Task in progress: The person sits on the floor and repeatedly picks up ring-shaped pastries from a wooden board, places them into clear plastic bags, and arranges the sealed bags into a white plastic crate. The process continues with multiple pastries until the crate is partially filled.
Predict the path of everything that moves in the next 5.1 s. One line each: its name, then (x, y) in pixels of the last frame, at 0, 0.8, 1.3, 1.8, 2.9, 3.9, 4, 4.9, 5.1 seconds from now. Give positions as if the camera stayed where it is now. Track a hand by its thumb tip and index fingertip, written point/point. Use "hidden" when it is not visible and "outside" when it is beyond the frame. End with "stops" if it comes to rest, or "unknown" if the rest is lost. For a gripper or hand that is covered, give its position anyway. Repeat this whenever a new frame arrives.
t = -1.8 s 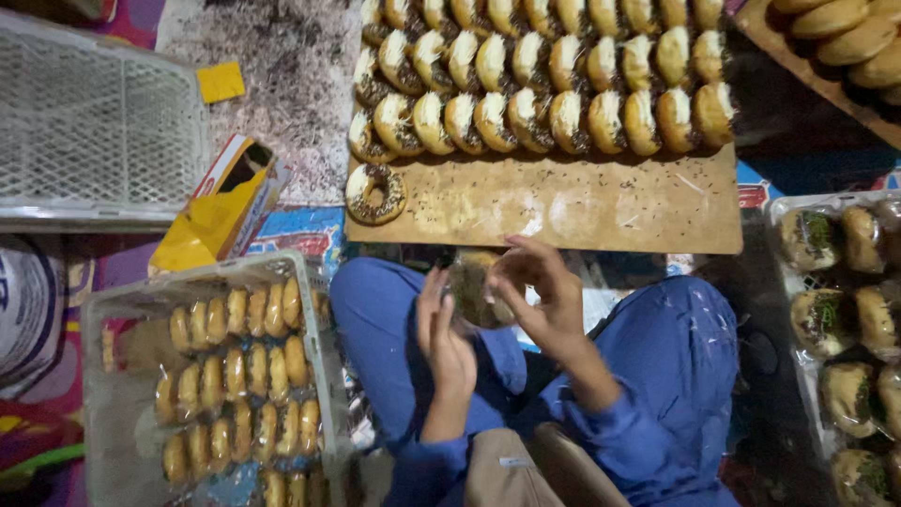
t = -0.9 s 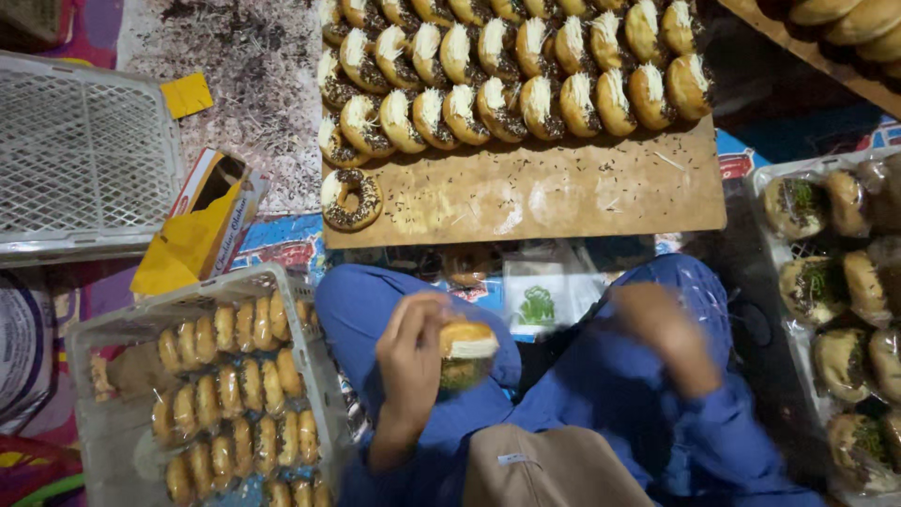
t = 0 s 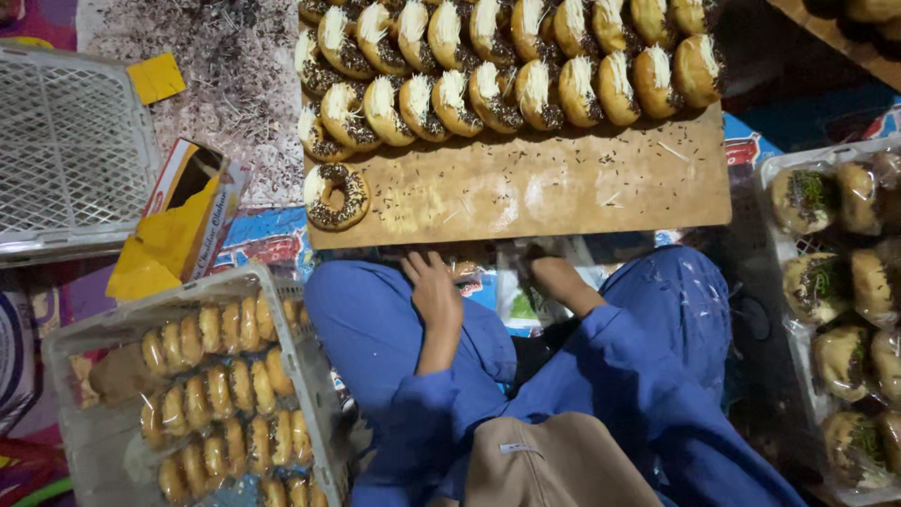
ring pastry with sprinkles and cheese: (336, 196) (336, 196) (409, 206) (401, 310) (466, 331) (434, 344) (425, 309) (445, 267) (445, 267)
clear plastic bag with green logo: (524, 289) (272, 342) (299, 308) (327, 291) (467, 338) (433, 341) (426, 313) (445, 267) (445, 267)
left hand: (439, 281)/(431, 260) (247, 342)/(248, 327) (255, 329)/(259, 301) (297, 313)/(295, 268) (477, 399)/(471, 394) (394, 327)/(396, 325) (390, 341)/(387, 342) (493, 315)/(487, 304) (523, 332)/(510, 299)
right hand: (531, 274)/(534, 274) (331, 249)/(364, 215) (415, 256)/(452, 172) (384, 343)/(433, 251) (516, 351)/(509, 342) (459, 332)/(469, 324) (455, 317)/(462, 322) (512, 260)/(503, 223) (519, 270)/(511, 249)

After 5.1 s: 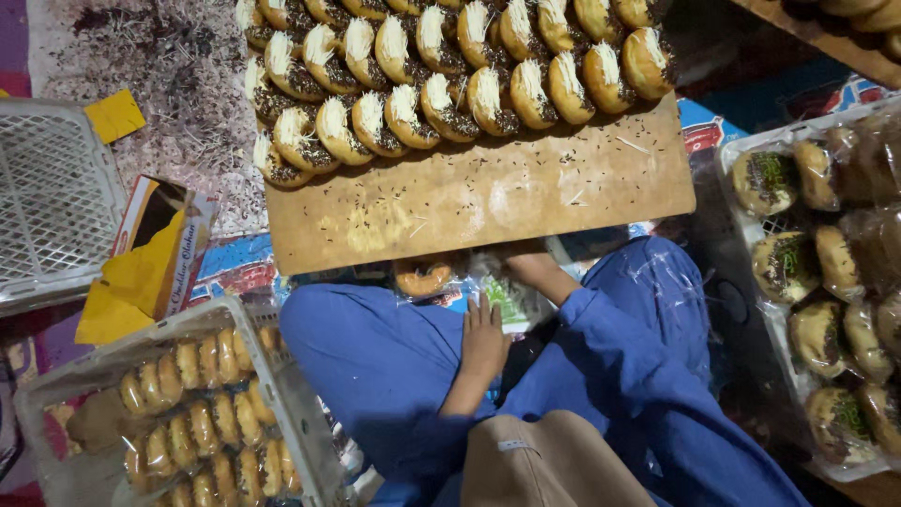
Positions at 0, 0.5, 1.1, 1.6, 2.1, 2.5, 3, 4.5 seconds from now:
ring pastry with sprinkles and cheese: (648, 63) (648, 63) (645, 62) (628, 164) (505, 253) (479, 264) (515, 308) (439, 264)
clear plastic bag with green logo: (498, 282) (554, 278) (457, 214) (459, 221) (514, 262) (484, 291) (553, 364) (432, 270)
left hand: (509, 335)/(493, 303) (555, 281)/(563, 262) (431, 201)/(439, 190) (427, 221)/(445, 206) (451, 264)/(479, 211) (463, 297)/(470, 272) (545, 408)/(541, 402) (407, 241)/(416, 241)
right hand: (502, 271)/(492, 251) (575, 314)/(555, 285) (643, 65)/(732, 45) (634, 197)/(735, 136) (519, 301)/(626, 222) (524, 292)/(541, 237) (573, 403)/(563, 390) (440, 251)/(442, 259)

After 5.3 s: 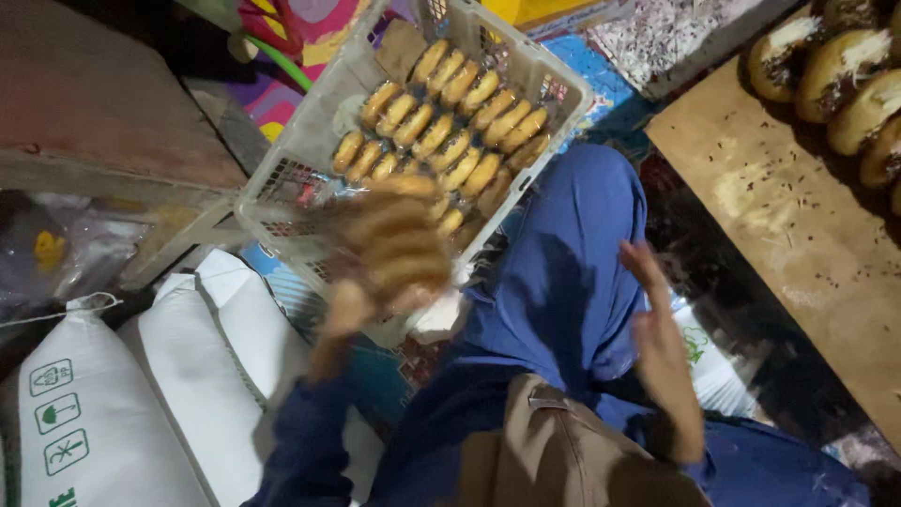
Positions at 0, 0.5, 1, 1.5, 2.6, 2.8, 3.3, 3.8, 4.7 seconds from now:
stack of bagged pastries: (394, 242) (339, 204) (332, 198) (332, 198) hidden hidden hidden hidden hidden
clear plastic bag with green logo: hidden hidden hidden (706, 392) outside outside outside (891, 338) outside
left hand: (405, 282)/(357, 193) (354, 191)/(322, 170) (403, 229)/(405, 218) (508, 288)/(518, 260) outside outside (899, 327)/outside (861, 278)/outside outside
right hand: (637, 305)/(639, 246) (732, 361)/(689, 326) (758, 393)/(739, 368) (722, 373)/(733, 360) outside (846, 495)/outside outside outside outside

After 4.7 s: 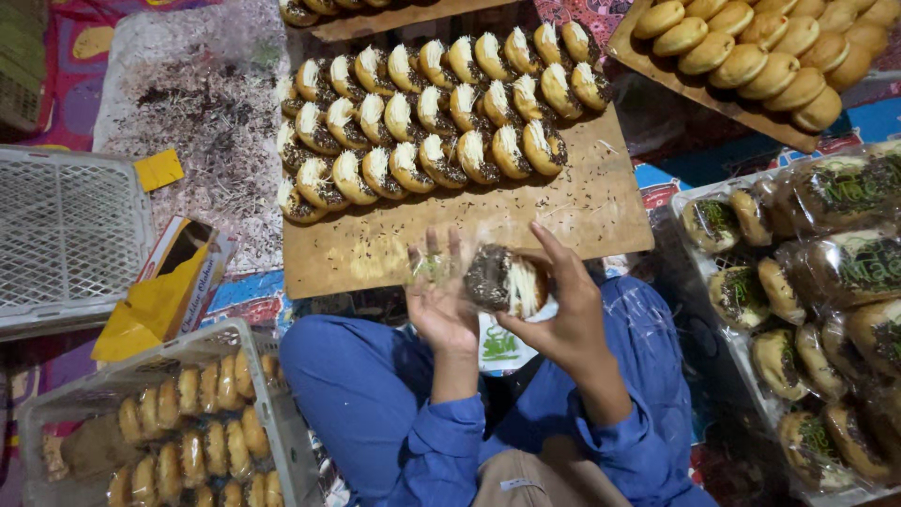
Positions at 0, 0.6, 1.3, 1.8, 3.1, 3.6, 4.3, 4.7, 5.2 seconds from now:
ring pastry with sprinkles and cheese: (507, 282) (443, 259) (508, 312) (468, 367) (407, 341) (437, 304) stops
ring pastry with sprinkles and cheese: (543, 148) (543, 148) (543, 148) (543, 148) (543, 148) (543, 148) (545, 145) (577, 167) (473, 279)
clear plastic bag with green logo: (436, 268) (436, 259) (509, 311) (468, 365) (407, 341) (437, 304) stops
clear plastic bag with green logo: hidden hidden hidden hidden hidden (494, 308) (419, 281) (390, 241) (452, 262)
left hand: (423, 279)/(415, 246) (438, 275)/(462, 245) (500, 352)/(494, 347) (472, 393)/(469, 375) (384, 337)/(380, 348) (504, 309)/(505, 318) (376, 280)/(385, 278) (364, 247)/(377, 243) (410, 269)/(408, 243)
right hand: (495, 314)/(536, 224) (478, 313)/(509, 220) (532, 347)/(520, 321) (577, 300)/(572, 284) (468, 335)/(479, 331) (506, 341)/(503, 332) (536, 147)/(589, 115) (560, 181)/(611, 125) (455, 297)/(516, 211)

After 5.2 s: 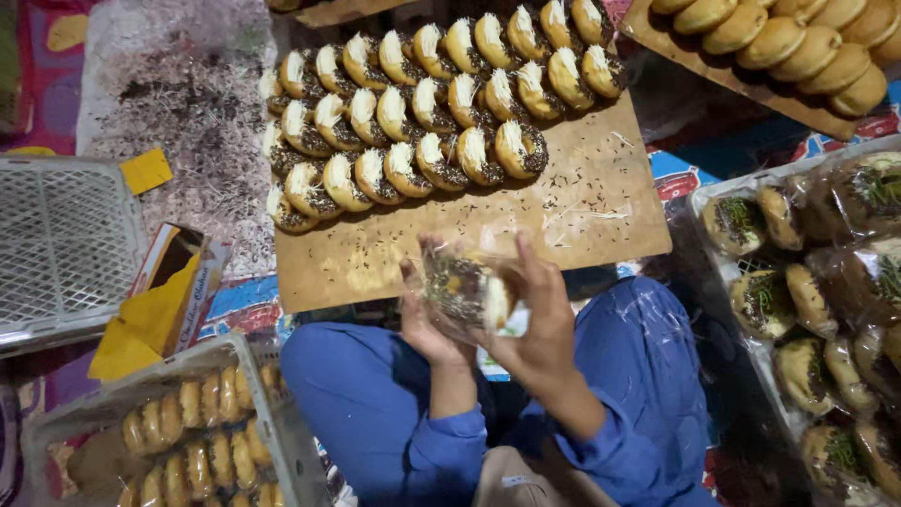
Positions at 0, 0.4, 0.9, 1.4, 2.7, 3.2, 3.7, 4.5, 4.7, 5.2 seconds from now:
ring pastry with sprinkles and cheese: (476, 293) (449, 307) (524, 363) (461, 422) (387, 387) (195, 389) (214, 385) stops
ring pastry with sprinkles and cheese: (521, 149) (521, 149) (521, 149) (521, 149) (521, 149) (521, 149) (521, 149) (521, 149) (521, 149) (552, 165)
clear plastic bag with green logo: (450, 286) (441, 310) (526, 366) (461, 424) (386, 387) (195, 389) (211, 385) stops
clear plastic bag with green logo: hidden hidden hidden hidden hidden (493, 331) (509, 325) (533, 313) (502, 304) (389, 280)
left hand: (408, 287)/(406, 256) (436, 316)/(435, 290) (520, 411)/(515, 399) (430, 348)/(434, 351) (408, 406)/(322, 362) (224, 367)/(145, 388) (524, 319)/(527, 317) (513, 301)/(496, 271) (460, 300)/(465, 276) (358, 278)/(374, 264)
right hand: (454, 322)/(520, 233) (483, 312)/(501, 259) (548, 404)/(542, 388) (567, 359)/(548, 302) (404, 388)/(393, 380) (498, 307)/(493, 296) (532, 355)/(528, 344) (532, 359)/(523, 317) (489, 391)/(476, 320) (544, 186)/(586, 111)

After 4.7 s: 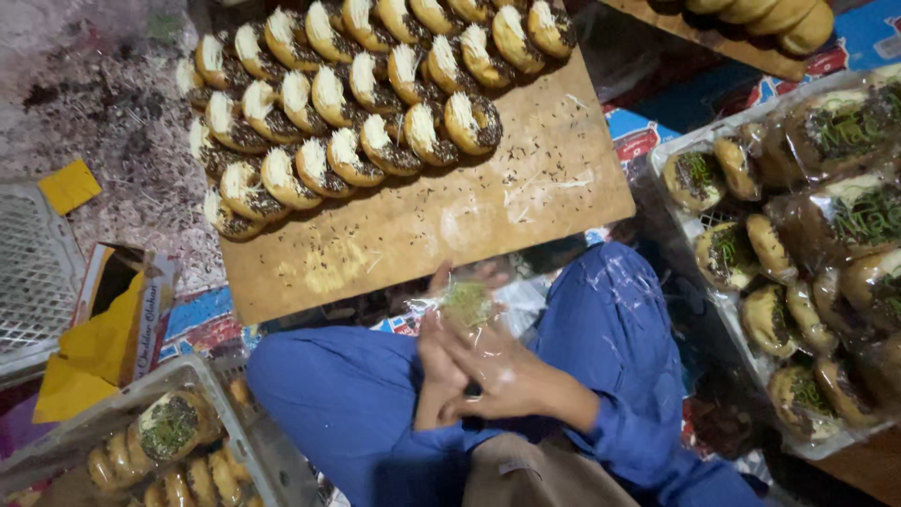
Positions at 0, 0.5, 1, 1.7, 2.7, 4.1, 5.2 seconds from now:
ring pastry with sprinkles and cheese: (472, 124) (507, 147) (484, 233) (458, 365) (412, 367) (412, 304) hidden
clear plastic bag with green logo: (467, 306) (346, 294) (357, 250) (444, 370) (412, 363) (412, 304) hidden
clear plastic bag with green logo: hidden hidden hidden hidden hidden (497, 313) (438, 294)
left hand: (423, 308)/(426, 280) (310, 298)/(326, 279) (307, 267)/(355, 231) (402, 347)/(401, 325) (369, 348)/(368, 342) (477, 310)/(495, 306) (406, 307)/(414, 269)
right hand: (463, 401)/(441, 328) (498, 174)/(534, 87) (472, 263)/(543, 161) (462, 389)/(421, 339) (440, 335)/(449, 333) (515, 342)/(500, 321) (428, 364)/(423, 298)

